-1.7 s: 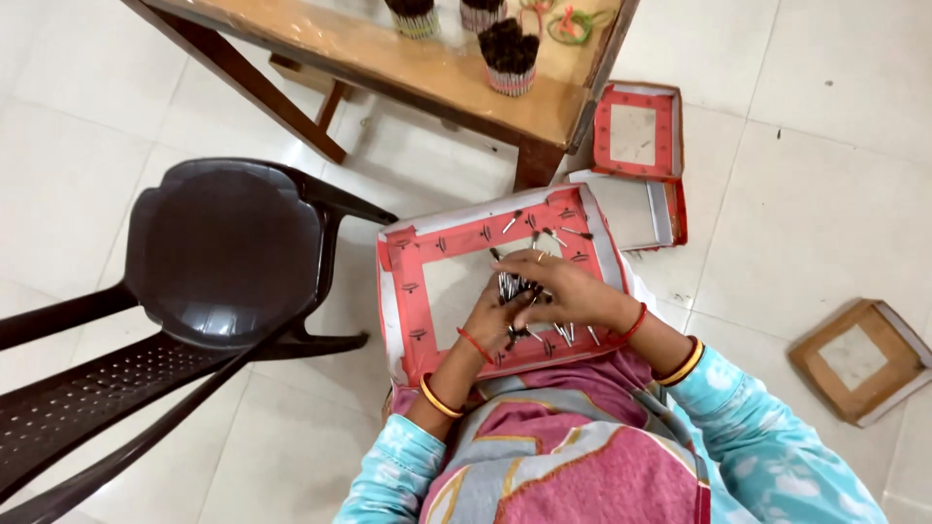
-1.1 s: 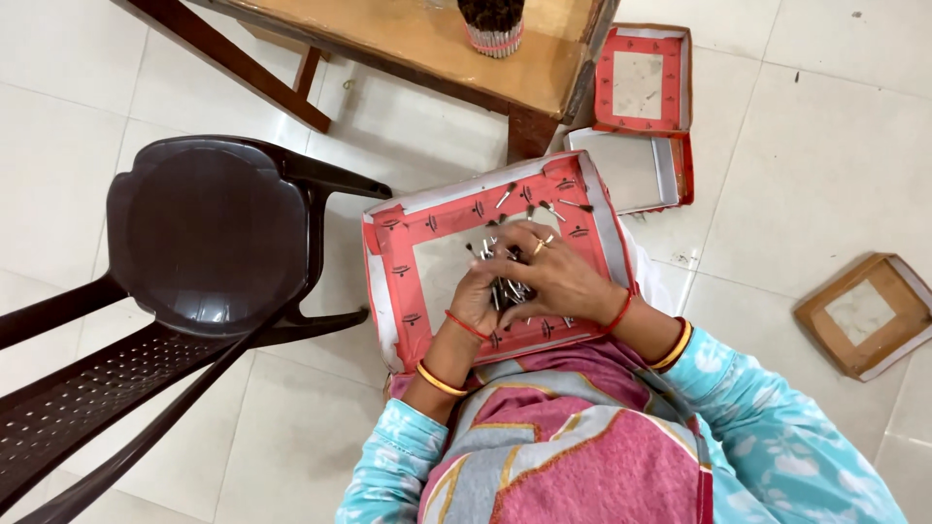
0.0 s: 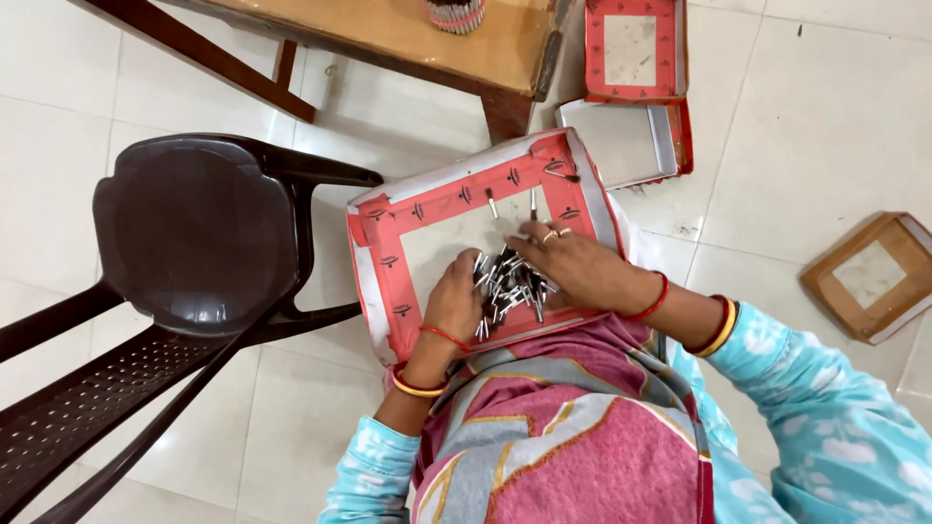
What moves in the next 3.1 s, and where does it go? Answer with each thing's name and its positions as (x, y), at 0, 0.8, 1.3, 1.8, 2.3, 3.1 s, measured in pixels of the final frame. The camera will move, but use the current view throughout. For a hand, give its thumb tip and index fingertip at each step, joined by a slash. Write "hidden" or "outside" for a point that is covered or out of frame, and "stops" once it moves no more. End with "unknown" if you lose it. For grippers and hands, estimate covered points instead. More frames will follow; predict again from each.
bunch of small brush heads with dark bristles and silver ferrules: (508, 282) (503, 269) (501, 283) (494, 274) (491, 287) (506, 306)
left hand: (478, 290)/(480, 258) (497, 272)/(497, 254) (483, 248)/(503, 236) (506, 264)/(503, 239) (495, 260)/(500, 237) (492, 309)/(492, 299)
right hand: (549, 303)/(510, 242) (525, 269)/(532, 254) (503, 320)/(464, 228) (498, 262)/(482, 249) (485, 313)/(446, 238) (521, 299)/(522, 289)

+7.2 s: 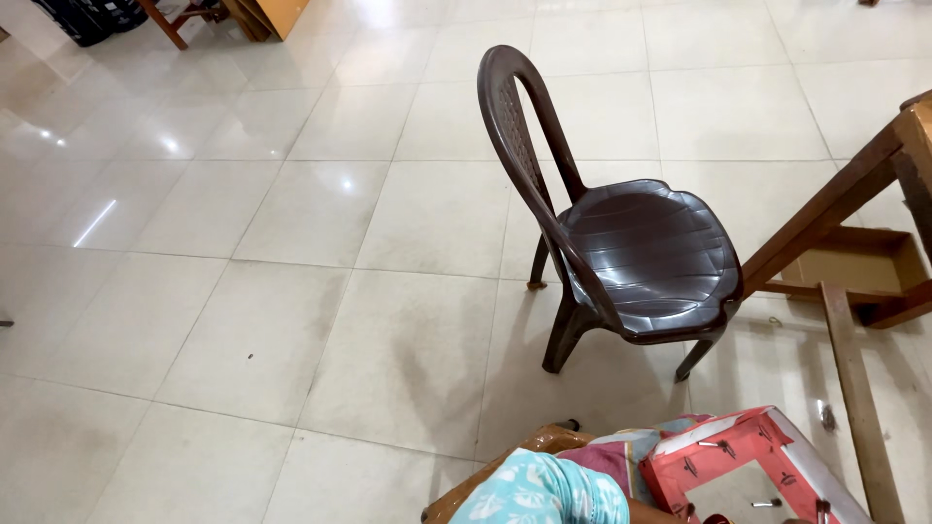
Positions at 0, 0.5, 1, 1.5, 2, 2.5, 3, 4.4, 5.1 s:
bunch of small brush heads with dark bristles and silver ferrules: hidden hidden hidden outside outside outside (715, 497) (713, 523) outside

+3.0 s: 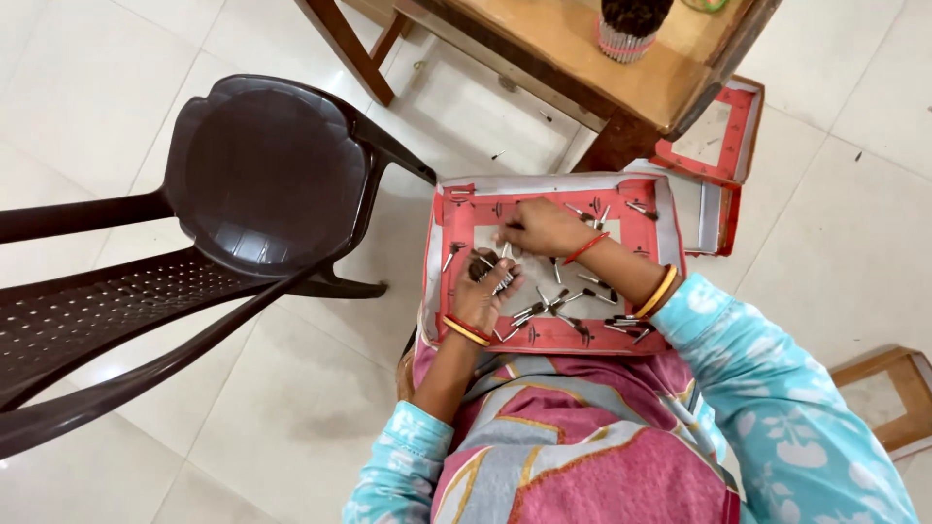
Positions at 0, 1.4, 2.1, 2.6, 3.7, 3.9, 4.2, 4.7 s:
bunch of small brush heads with dark bristles and silver ferrules: (491, 271) (506, 287) (566, 258) (607, 309) (559, 301) (562, 303) (566, 290) (564, 307)
left hand: (502, 266)/(490, 256) (517, 282)/(519, 268) (537, 250)/(556, 233) (578, 322)/(593, 287) (543, 266)/(562, 266) (567, 281)/(578, 271) (577, 295)/(571, 269) (568, 285)/(572, 271)
right hand: (499, 240)/(503, 239) (534, 235)/(533, 223) (598, 240)/(589, 226) (641, 346)/(625, 294) (555, 334)/(561, 256) (559, 338)/(551, 249) (571, 296)/(559, 260) (557, 336)/(543, 269)

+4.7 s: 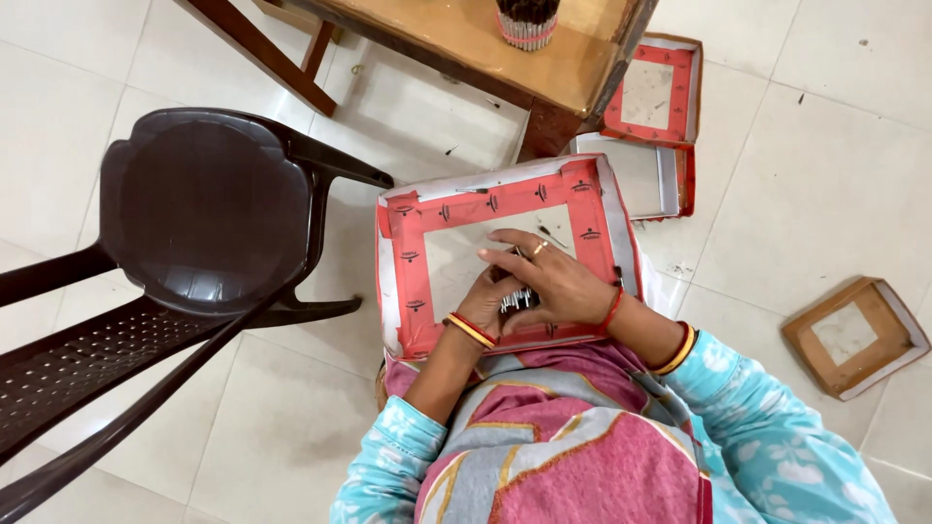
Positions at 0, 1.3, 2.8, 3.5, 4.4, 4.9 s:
bunch of small brush heads with dark bristles and silver ferrules: (514, 293) (505, 283) (515, 293) (500, 288) (525, 260) hidden
left hand: (519, 270)/(522, 255) (513, 263)/(519, 250) (521, 285)/(516, 246) (511, 273)/(514, 250) (531, 258)/(517, 242) (572, 233)/(574, 225)
right hand: (508, 324)/(481, 259) (539, 277)/(523, 266) (506, 322)/(484, 274) (522, 289)/(509, 262) (515, 357)/(519, 346) (516, 359)/(518, 346)

